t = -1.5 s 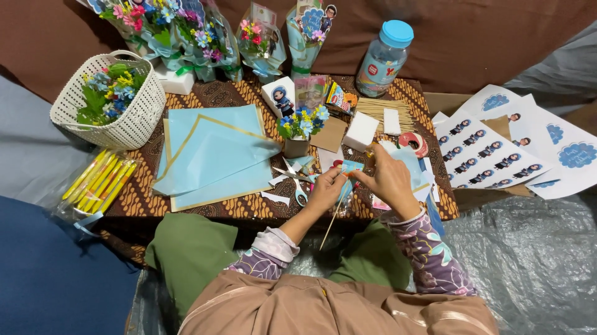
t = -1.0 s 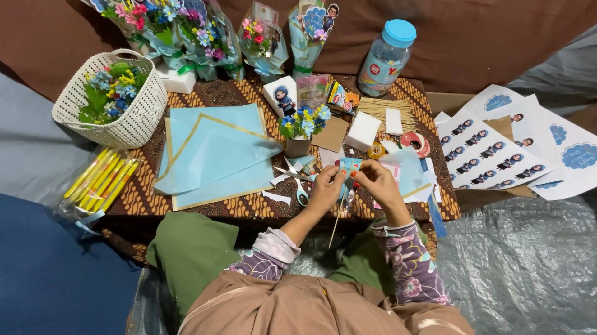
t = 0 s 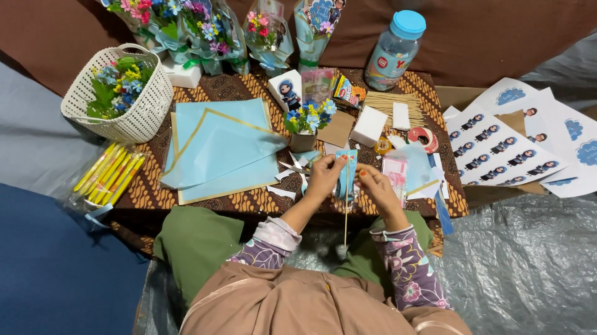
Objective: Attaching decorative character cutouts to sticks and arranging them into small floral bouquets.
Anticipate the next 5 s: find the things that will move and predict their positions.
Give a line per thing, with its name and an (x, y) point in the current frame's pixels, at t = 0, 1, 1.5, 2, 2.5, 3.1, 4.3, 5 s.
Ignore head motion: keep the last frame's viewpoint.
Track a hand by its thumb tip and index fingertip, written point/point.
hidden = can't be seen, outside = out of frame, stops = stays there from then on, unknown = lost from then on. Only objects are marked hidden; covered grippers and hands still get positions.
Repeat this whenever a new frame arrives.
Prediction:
blue snack packet on a wooden skewer: (346, 171) (351, 166) (347, 166) (347, 163) (348, 163) (351, 159) (357, 162) (357, 163)
left hand: (345, 156)/(342, 171) (353, 189)/(342, 174) (346, 185)/(341, 178) (345, 180)/(343, 177) (344, 180)/(341, 178) (345, 179)/(335, 172) (348, 183)/(347, 179) (352, 186)/(352, 182)
right hand: (360, 171)/(353, 169) (350, 179)/(347, 182) (345, 188)/(343, 180) (344, 185)/(345, 184) (347, 185)/(350, 185) (348, 183)/(349, 180) (350, 173)/(349, 170) (354, 175)/(353, 170)

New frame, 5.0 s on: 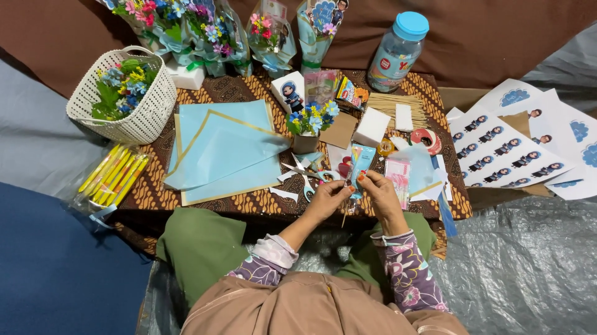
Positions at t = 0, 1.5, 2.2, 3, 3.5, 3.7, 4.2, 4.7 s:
blue snack packet on a wooden skewer: (360, 165) (347, 159) (352, 161) (350, 160) (353, 159) (353, 158) (339, 161) (340, 161)
left hand: (355, 188)/(354, 183) (349, 175)/(345, 177) (351, 179)/(347, 179) (349, 182)/(348, 179) (350, 182)/(345, 176) (345, 183)/(342, 174) (348, 185)/(347, 184) (348, 178)/(350, 189)
right hand: (357, 177)/(355, 172) (353, 185)/(350, 190) (352, 185)/(349, 188) (354, 185)/(354, 187) (351, 189)/(350, 190) (354, 185)/(356, 186) (351, 190)/(350, 185) (351, 196)/(349, 188)

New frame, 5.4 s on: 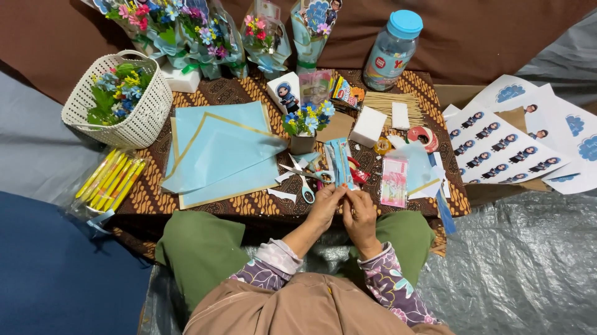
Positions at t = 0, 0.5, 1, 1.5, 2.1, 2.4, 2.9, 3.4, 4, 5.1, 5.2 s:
blue snack packet on a wooden skewer: (339, 163) (343, 167) (356, 172) (357, 182) (326, 192) (315, 183) (363, 156) (369, 162) (367, 163) (359, 158) (359, 158)
left hand: (346, 184)/(348, 189) (344, 184)/(346, 189) (351, 195)/(350, 192) (348, 206)/(346, 200) (321, 213)/(322, 214) (313, 203)/(313, 203) (350, 174)/(348, 172) (354, 176)/(352, 171) (354, 177)/(354, 173) (346, 172)/(346, 167) (346, 171)/(346, 168)
right hand: (347, 198)/(345, 189) (358, 184)/(359, 176) (352, 180)/(349, 174) (358, 170)/(360, 172) (352, 180)/(350, 172) (391, 174)/(388, 174) (366, 181)/(364, 172) (366, 178)/(366, 174) (365, 177)/(366, 181) (370, 182)/(371, 184) (370, 183)/(371, 185)

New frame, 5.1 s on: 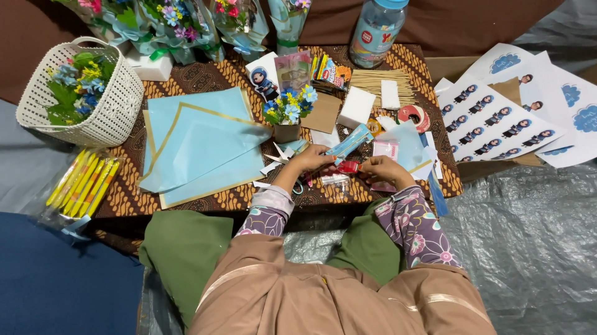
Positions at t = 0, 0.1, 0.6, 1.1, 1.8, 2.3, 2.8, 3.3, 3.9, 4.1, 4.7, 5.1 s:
blue snack packet on a wooden skewer: (349, 144) (349, 144) (351, 142) (341, 135) (353, 143) (351, 142) (348, 142) (343, 143) (348, 138) (345, 136) stops
left hand: (335, 160)/(335, 154) (335, 159)/(336, 155) (336, 158)/(336, 154) (332, 155)/(330, 153) (342, 166)/(341, 162) (342, 170)/(342, 164) (342, 164)/(346, 167) (338, 162)/(343, 167) (340, 172)/(340, 161) (338, 169)/(339, 160) (332, 155)/(337, 162) (332, 155)/(336, 163)
right hand: (360, 170)/(362, 171) (361, 170)/(362, 172) (357, 167)/(360, 170) (367, 157)/(363, 154) (344, 163)/(344, 164) (340, 162)/(346, 163) (343, 164)/(347, 165) (345, 163)/(344, 162) (344, 162)/(341, 159) (340, 161)/(341, 159) (338, 160)/(342, 155) (342, 162)/(352, 143)

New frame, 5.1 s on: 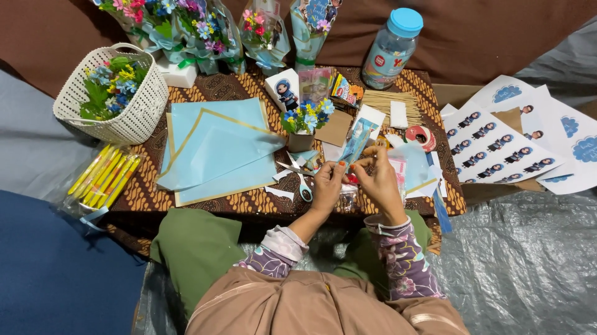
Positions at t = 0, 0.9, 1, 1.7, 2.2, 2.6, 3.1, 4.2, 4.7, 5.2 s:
blue snack packet on a wooden skewer: (357, 142) (356, 146) (356, 148) (350, 153) (339, 167) (347, 161) outside (296, 48) (367, 28) (400, 88)
left hand: (344, 162)/(347, 171) (341, 162)/(345, 169) (343, 163)/(344, 168) (344, 188)/(337, 165) (336, 192)/(340, 183) (330, 189)/(336, 181) (259, 125)/(256, 112) (293, 113)/(298, 107) (292, 144)/(288, 112) (305, 139)/(295, 131)
right hand: (353, 169)/(364, 152) (352, 164)/(351, 168) (353, 166)/(353, 168) (349, 175)/(349, 176) (344, 179)/(346, 171) (349, 170)/(348, 170) outside (295, 60)/(297, 58) (369, 30)/(374, 27) (400, 82)/(402, 83)

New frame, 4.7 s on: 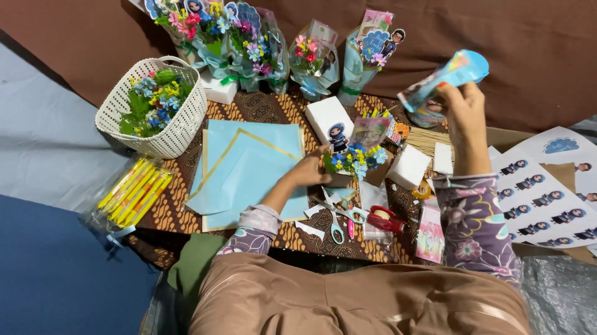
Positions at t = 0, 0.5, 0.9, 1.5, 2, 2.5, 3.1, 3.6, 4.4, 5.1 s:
blue snack packet on a wooden skewer: (437, 82) (462, 148) (455, 169) (460, 171) (421, 189) (415, 189) (391, 200) (411, 173) (390, 174) (371, 189)
small flower bouquet in a cardboard base: (353, 159) (347, 159) (321, 160) (319, 201) (323, 213) (317, 208) (313, 193) stops
left hand: (331, 186)/(329, 150) (347, 184)/(334, 171) (316, 196)/(330, 190) (311, 228)/(339, 228) (312, 225)/(340, 235) (318, 212)/(345, 216) (275, 223)/(293, 220) (270, 238)/(285, 231) (280, 243)/(292, 230) (285, 248)/(293, 232)
right hand: (439, 86)/(444, 82) (464, 144)/(464, 142) (456, 164)/(454, 162) (471, 177)/(462, 145) (407, 210)/(414, 171) (353, 232)/(408, 184) (351, 241)/(340, 236) (360, 228)/(352, 229) (353, 229)/(342, 232) (344, 230)/(337, 227)

